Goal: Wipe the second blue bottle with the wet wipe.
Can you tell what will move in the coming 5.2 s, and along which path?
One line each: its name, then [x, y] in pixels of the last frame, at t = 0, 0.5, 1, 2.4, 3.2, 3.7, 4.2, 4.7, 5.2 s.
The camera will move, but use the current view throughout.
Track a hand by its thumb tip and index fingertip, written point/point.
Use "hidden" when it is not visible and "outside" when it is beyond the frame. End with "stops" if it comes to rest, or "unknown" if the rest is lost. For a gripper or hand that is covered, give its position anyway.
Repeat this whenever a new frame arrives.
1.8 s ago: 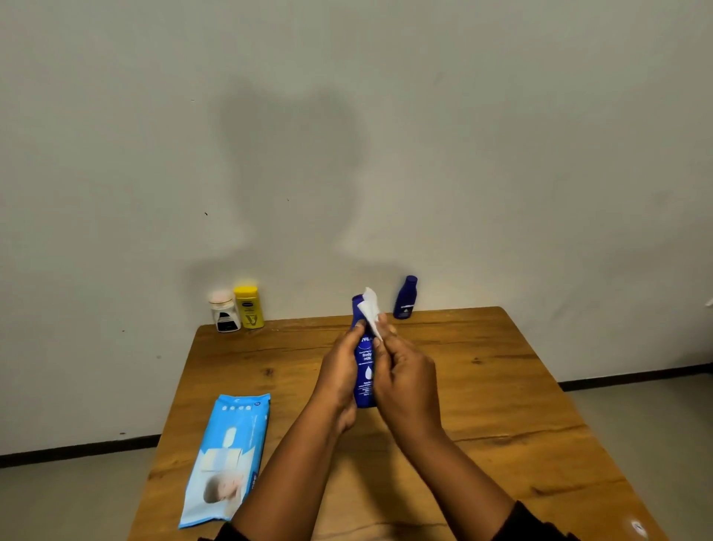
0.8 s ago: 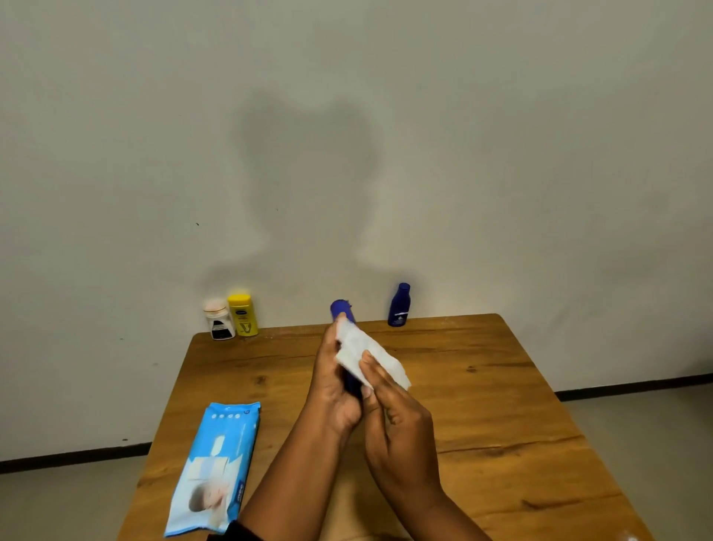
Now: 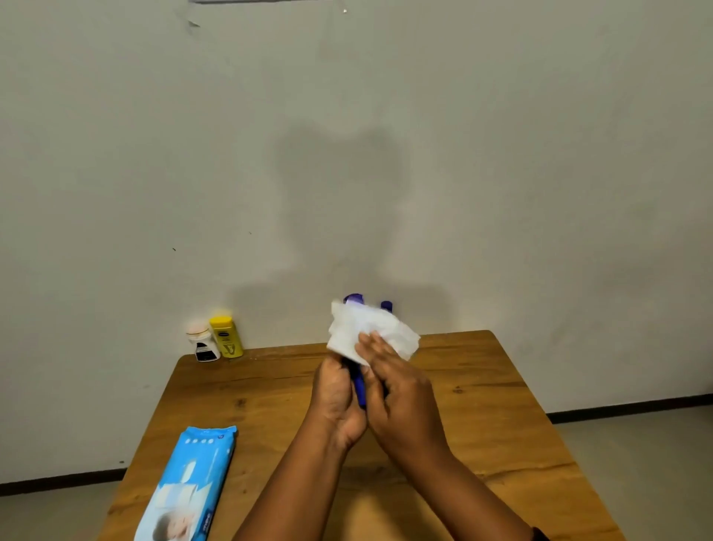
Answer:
blue lotion bottle: [356, 359] [362, 364] [363, 367] [375, 342] [381, 372] [326, 344] [331, 350] [344, 347] [415, 321]
white wet wipe: [371, 332] [382, 360] [390, 352] [403, 346] [386, 306] [340, 340] [351, 419] [393, 455] [433, 376]
left hand: [357, 334]/[382, 330] [360, 329]/[377, 341] [355, 348]/[378, 347] [376, 325]/[391, 329] [384, 341]/[399, 326] [325, 318]/[329, 309] [329, 329]/[323, 311] [342, 329]/[339, 314] [407, 315]/[406, 298]
right hand: [367, 366]/[360, 334] [392, 378]/[387, 347] [403, 391]/[397, 354] [391, 379]/[390, 344] [387, 336]/[381, 309] [347, 374]/[348, 343] [356, 395]/[354, 396] [409, 417]/[405, 398] [417, 335]/[421, 324]

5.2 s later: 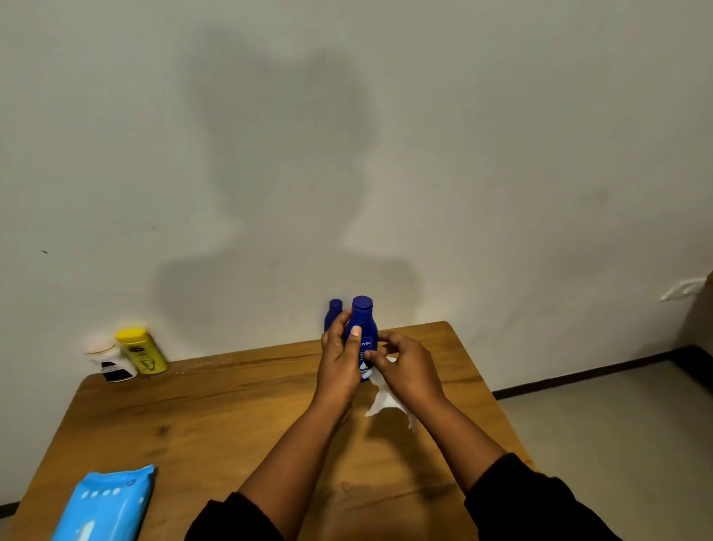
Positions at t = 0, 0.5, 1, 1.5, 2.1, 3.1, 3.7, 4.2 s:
blue lotion bottle: [363, 336] [370, 318] stops
white wet wipe: [385, 396] [392, 360] [384, 353] [383, 353] [382, 356] [354, 371] stops
left hand: [355, 326]/[353, 305] [364, 334]/[359, 307] [371, 337]/[358, 311] [372, 337]/[355, 313] [364, 343]/[355, 332] [334, 313]/[343, 318] [334, 318]/[328, 326] [331, 310]/[342, 317]
right hand: [366, 349]/[372, 333] [378, 322]/[382, 312] [375, 321]/[374, 314] [373, 319]/[373, 315] [380, 326]/[384, 320] [339, 333]/[339, 324] [343, 337]/[350, 323] [344, 339]/[347, 323]

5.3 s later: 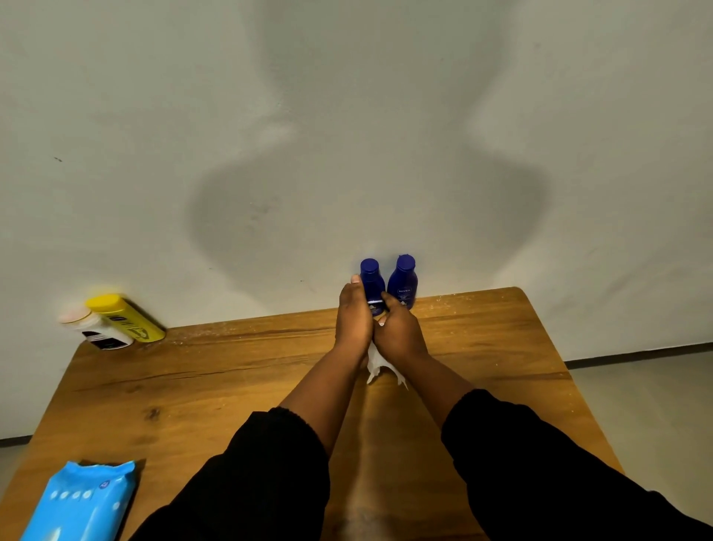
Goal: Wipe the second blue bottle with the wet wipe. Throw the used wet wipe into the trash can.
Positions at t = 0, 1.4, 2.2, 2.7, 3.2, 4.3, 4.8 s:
white wet wipe: [382, 365] [229, 478] outside outside outside outside hidden
left hand: [356, 277]/[371, 285] [164, 386]/[180, 377] outside outside outside outside [5, 444]/[9, 439]
right hand: [371, 317]/[377, 296] [234, 446]/[241, 427] outside outside outside outside unknown

